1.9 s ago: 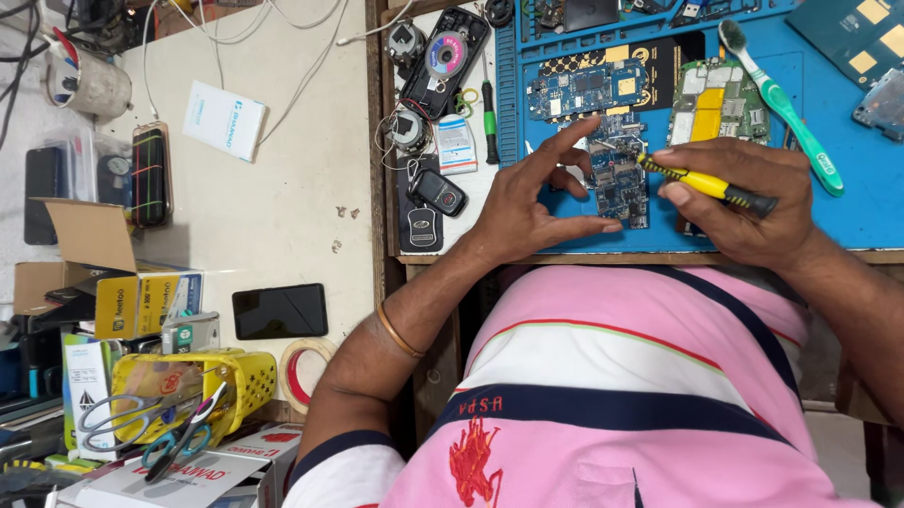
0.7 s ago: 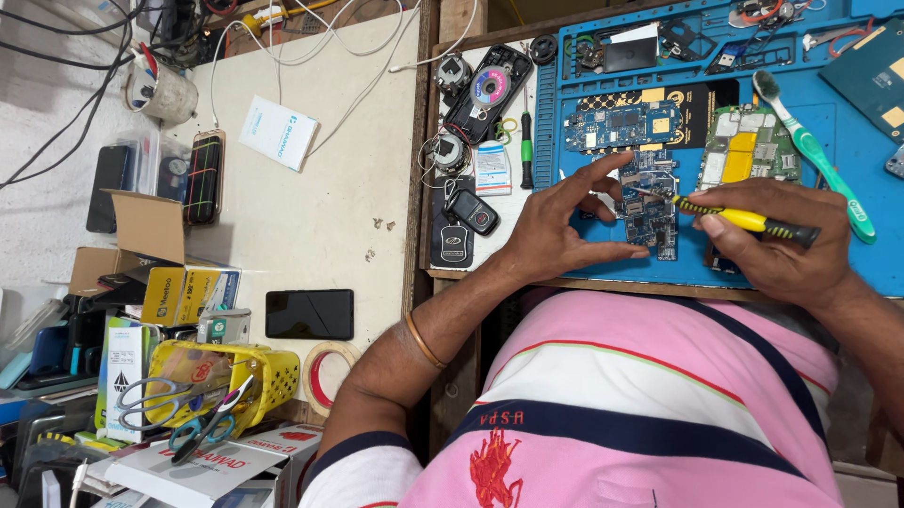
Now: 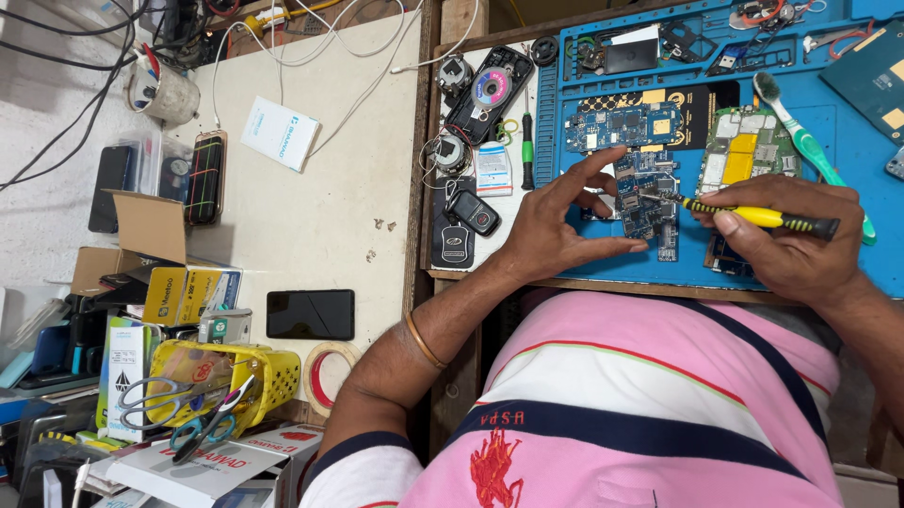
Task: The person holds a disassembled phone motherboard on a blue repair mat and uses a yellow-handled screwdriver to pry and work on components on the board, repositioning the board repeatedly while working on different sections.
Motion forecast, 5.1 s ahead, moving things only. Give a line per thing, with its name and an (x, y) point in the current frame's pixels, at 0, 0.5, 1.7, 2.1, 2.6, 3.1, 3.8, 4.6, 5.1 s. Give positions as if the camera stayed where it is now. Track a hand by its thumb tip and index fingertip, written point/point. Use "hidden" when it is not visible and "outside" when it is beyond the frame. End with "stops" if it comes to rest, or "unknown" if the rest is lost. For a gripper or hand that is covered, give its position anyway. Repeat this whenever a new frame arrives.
yellow and black screwdriver: (756, 216) (752, 212) (789, 211) (786, 207) (800, 184) (791, 205) (798, 208) (816, 203) (793, 227)
small dark blue phone motherboard: (637, 198) (631, 196) (680, 197) (672, 191) (654, 175) (661, 179) (658, 186) (664, 179) (665, 180)
left hand: (637, 256)/(620, 147) (633, 256)/(614, 147) (677, 251)/(668, 146) (674, 248)/(656, 141) (664, 228)/(623, 125) (671, 232)/(631, 129) (666, 239)/(632, 136) (673, 232)/(639, 128) (675, 233)/(644, 131)
right hand: (724, 214)/(714, 203) (720, 210)/(712, 201) (759, 212)/(743, 196) (754, 208)/(742, 193) (765, 184)/(758, 169) (757, 205)/(748, 181) (763, 209)/(751, 193) (781, 199)/(773, 183) (758, 233)/(750, 212)

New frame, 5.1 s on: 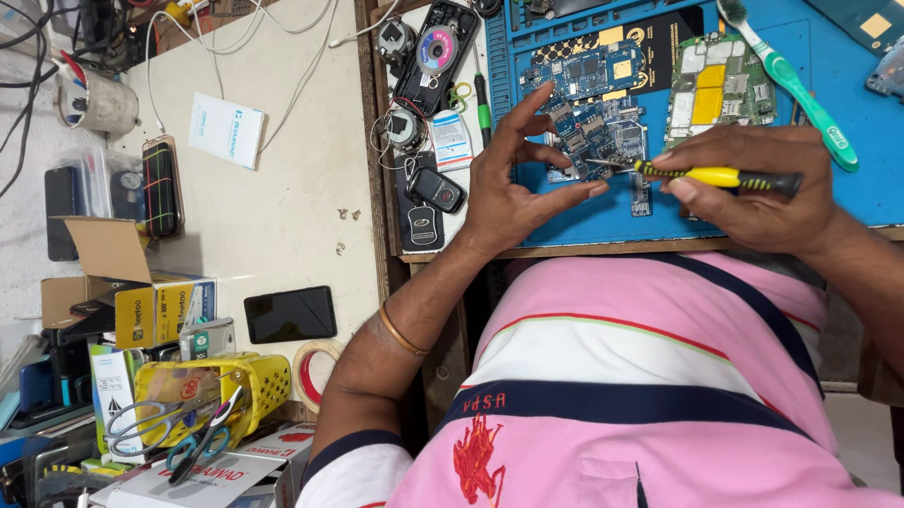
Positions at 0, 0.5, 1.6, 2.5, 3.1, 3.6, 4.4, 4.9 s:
yellow and black screwdriver: (712, 176) (722, 161) (730, 148) (722, 154) (722, 160) (720, 158) stops
right hand: (678, 187)/(667, 164) (685, 171)/(674, 148) (691, 154)/(681, 137) (685, 159)/(672, 141) (679, 165)/(669, 147) (680, 162)/(667, 142) stops

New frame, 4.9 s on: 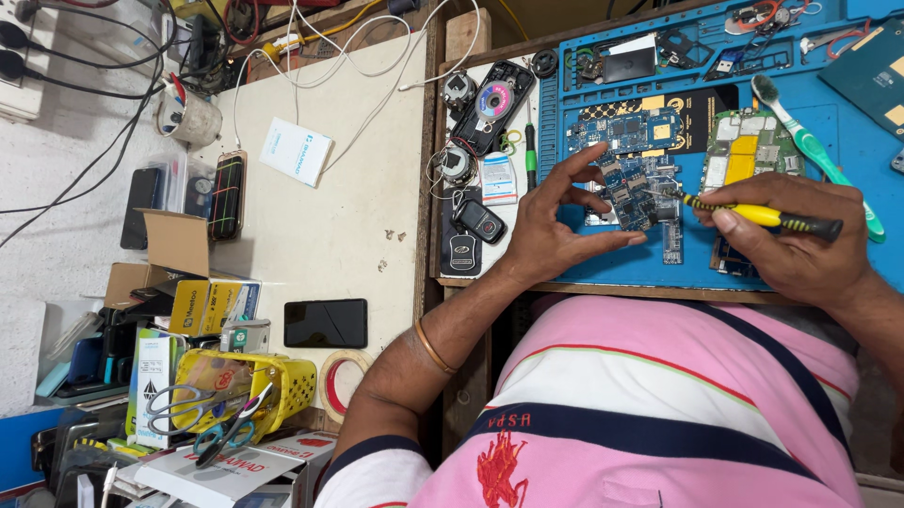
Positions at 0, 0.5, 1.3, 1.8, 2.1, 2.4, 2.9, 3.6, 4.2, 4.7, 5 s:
yellow and black screwdriver: (757, 214) (764, 215) (759, 217) (780, 202) (770, 222) (757, 232) (756, 231) (738, 237) stops
right hand: (719, 217)/(711, 199) (730, 221)/(720, 204) (723, 225)/(713, 206) (740, 204)/(735, 199) (731, 218)/(727, 203) (722, 231)/(719, 213) (721, 232)/(717, 214) (707, 239)/(701, 219) stops

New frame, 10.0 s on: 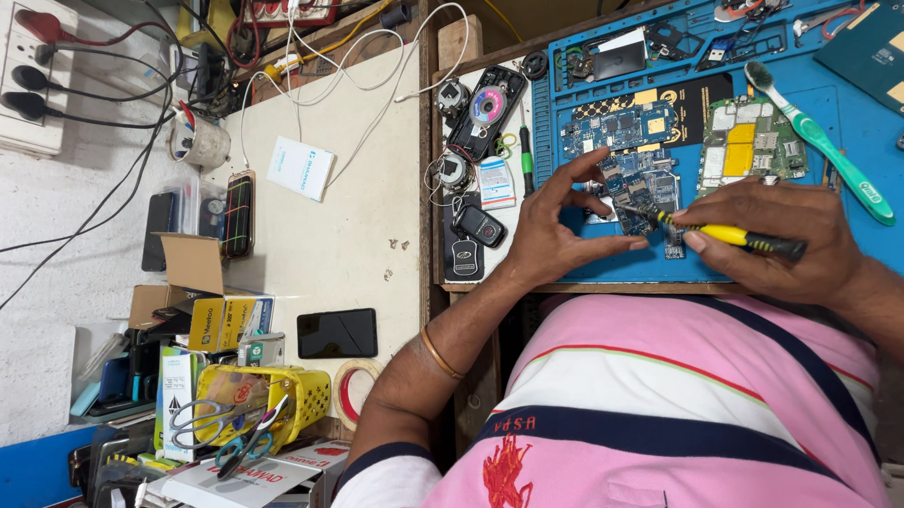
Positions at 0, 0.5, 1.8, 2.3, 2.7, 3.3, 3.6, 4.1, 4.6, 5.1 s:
yellow and black screwdriver: (722, 234) (716, 244) (730, 228) (735, 224) (755, 220) (732, 232) (752, 215) (725, 226) (488, 456) (678, 431)
small dark blue phone motherboard: (626, 196) (627, 196) (626, 195) (626, 194) (629, 195) (634, 201) (630, 197) (622, 187) (630, 183) (610, 176)
left hand: (634, 252)/(603, 149) (635, 253)/(604, 151) (632, 252)/(604, 146) (632, 248)/(603, 145) (631, 251)/(607, 147) (636, 258)/(614, 154) (633, 253)/(610, 150) (629, 245)/(597, 140) (634, 240)/(605, 137) (621, 231)/(582, 129)
right hand: (698, 245)/(685, 218) (694, 255)/(678, 230) (703, 238)/(692, 213) (703, 235)/(694, 211) (714, 223)/(710, 204) (706, 239)/(697, 218) (721, 222)/(704, 203) (704, 245)/(689, 228) (652, 428)/(594, 444) (662, 369)/(606, 345)

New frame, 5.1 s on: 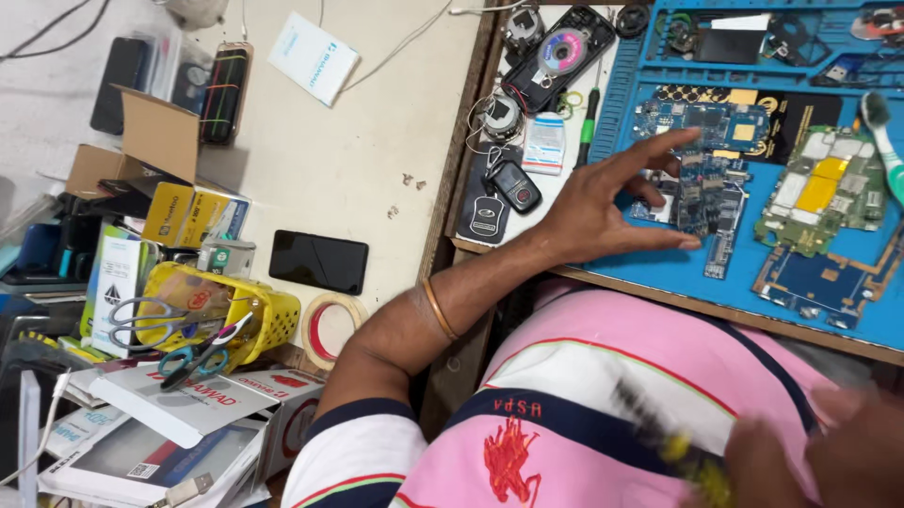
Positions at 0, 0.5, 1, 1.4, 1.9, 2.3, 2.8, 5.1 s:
yellow and black screwdriver: (710, 483) (831, 268) (811, 267) (851, 251) (785, 259) (781, 259) (764, 259) hidden
small dark blue phone motherboard: (699, 190) (691, 180) (699, 196) (693, 183) (704, 212) (706, 218) (702, 231) (716, 229)
left hand: (685, 252)/(689, 127) (681, 235)/(678, 118) (681, 253)/(694, 137) (678, 244)/(678, 121) (682, 269)/(692, 139) (682, 278)/(698, 149) (672, 227)/(683, 176) (699, 224)/(706, 175)
right hand: (700, 412)/(654, 375) (789, 257)/(782, 216) (777, 254)/(774, 223) (810, 229)/(800, 203) (742, 253)/(731, 244) (739, 257)/(728, 256) (722, 258)/(719, 254) unknown

